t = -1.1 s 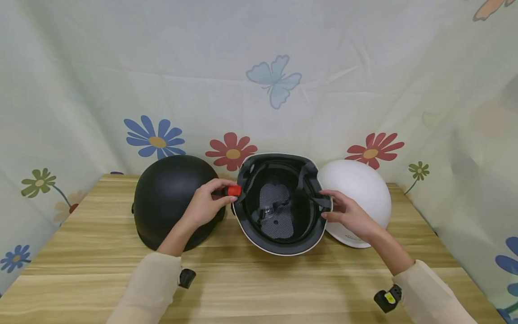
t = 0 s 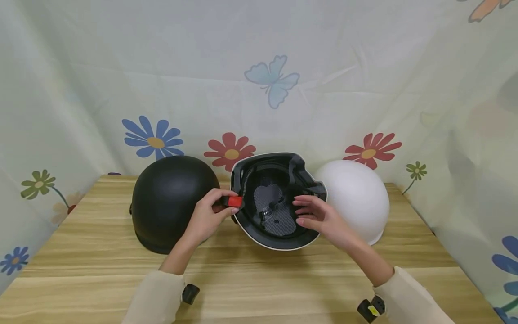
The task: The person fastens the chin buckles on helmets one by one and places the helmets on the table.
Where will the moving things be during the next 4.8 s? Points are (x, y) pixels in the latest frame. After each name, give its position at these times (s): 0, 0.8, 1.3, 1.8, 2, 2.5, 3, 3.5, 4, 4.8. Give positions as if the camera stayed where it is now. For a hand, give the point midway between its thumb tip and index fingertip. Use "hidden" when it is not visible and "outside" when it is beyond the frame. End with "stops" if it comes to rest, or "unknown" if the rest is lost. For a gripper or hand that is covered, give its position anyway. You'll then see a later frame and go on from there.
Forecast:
left hand: (233, 201) (235, 211) (235, 215) stops
right hand: (291, 207) (268, 219) (259, 218) (255, 217) (256, 217) (257, 218) (259, 217) (257, 216) (260, 218) (262, 226)

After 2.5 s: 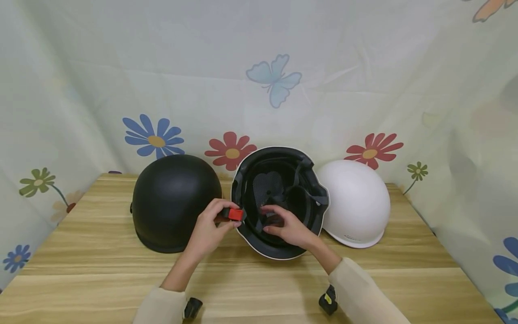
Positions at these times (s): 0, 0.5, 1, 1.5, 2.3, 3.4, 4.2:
white helmet with red chin buckle: (279, 202) (279, 202) (280, 202) (279, 202) (279, 204) (269, 195) (275, 190)
right hand: (257, 217) (260, 216) (257, 216) (260, 218) (262, 226) (277, 208) (281, 208)

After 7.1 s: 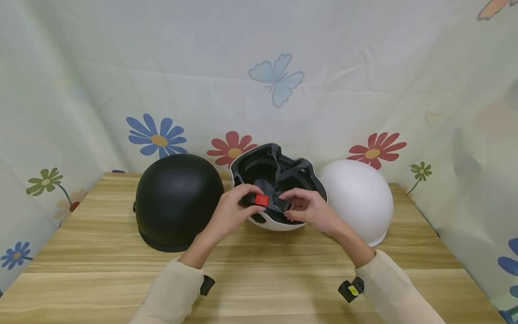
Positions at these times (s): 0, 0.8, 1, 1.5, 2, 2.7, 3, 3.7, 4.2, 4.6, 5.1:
left hand: (257, 201) (260, 200) (259, 200) (259, 200) (258, 201) (257, 199) (259, 201) (254, 200) (241, 198) (234, 195) (230, 194)
right hand: (278, 206) (275, 208) (277, 208) (277, 204) (277, 205) (274, 205) (271, 207) (274, 206) (291, 205) (309, 199) (314, 200)

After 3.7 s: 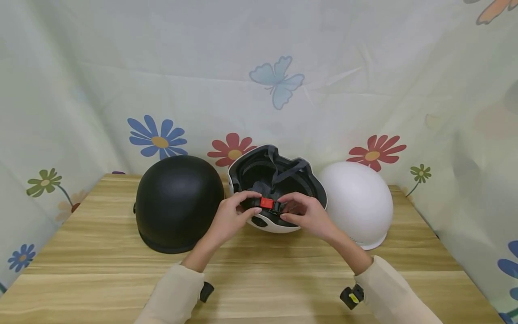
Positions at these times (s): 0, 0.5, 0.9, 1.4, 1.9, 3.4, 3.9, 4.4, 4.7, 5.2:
left hand: (255, 202) (242, 200) (235, 197) (231, 196) (229, 195) (284, 224) (285, 233) (279, 232) (276, 231) (272, 226)
right hand: (275, 208) (292, 207) (310, 201) (314, 202) (314, 196) (316, 198) stops

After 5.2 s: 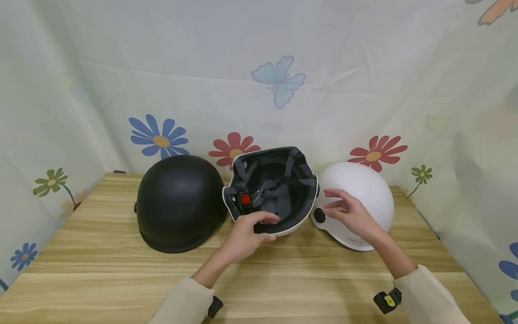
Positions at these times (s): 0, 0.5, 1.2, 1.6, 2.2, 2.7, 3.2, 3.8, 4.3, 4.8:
white helmet with red chin buckle: (271, 191) (282, 190) (288, 191) (282, 187) (275, 186) (274, 188) (272, 192) (270, 199) (269, 199) (269, 203)
left hand: (272, 227) (271, 215) (260, 202) (251, 196) (237, 190) (235, 194) (235, 193) (233, 196) (235, 200) (236, 206)
right hand: (318, 200) (318, 202) (317, 205) (315, 207) (310, 209) stops

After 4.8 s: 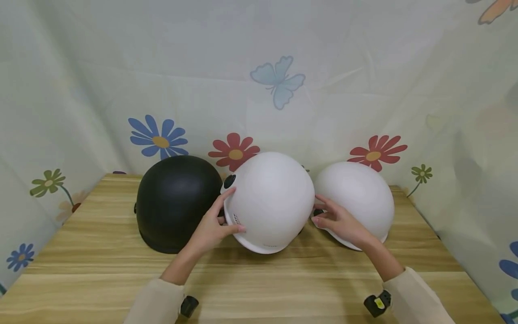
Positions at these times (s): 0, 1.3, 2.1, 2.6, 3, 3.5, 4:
left hand: (236, 206) (238, 212) (236, 218) (236, 214) (236, 209) (233, 210) (216, 219)

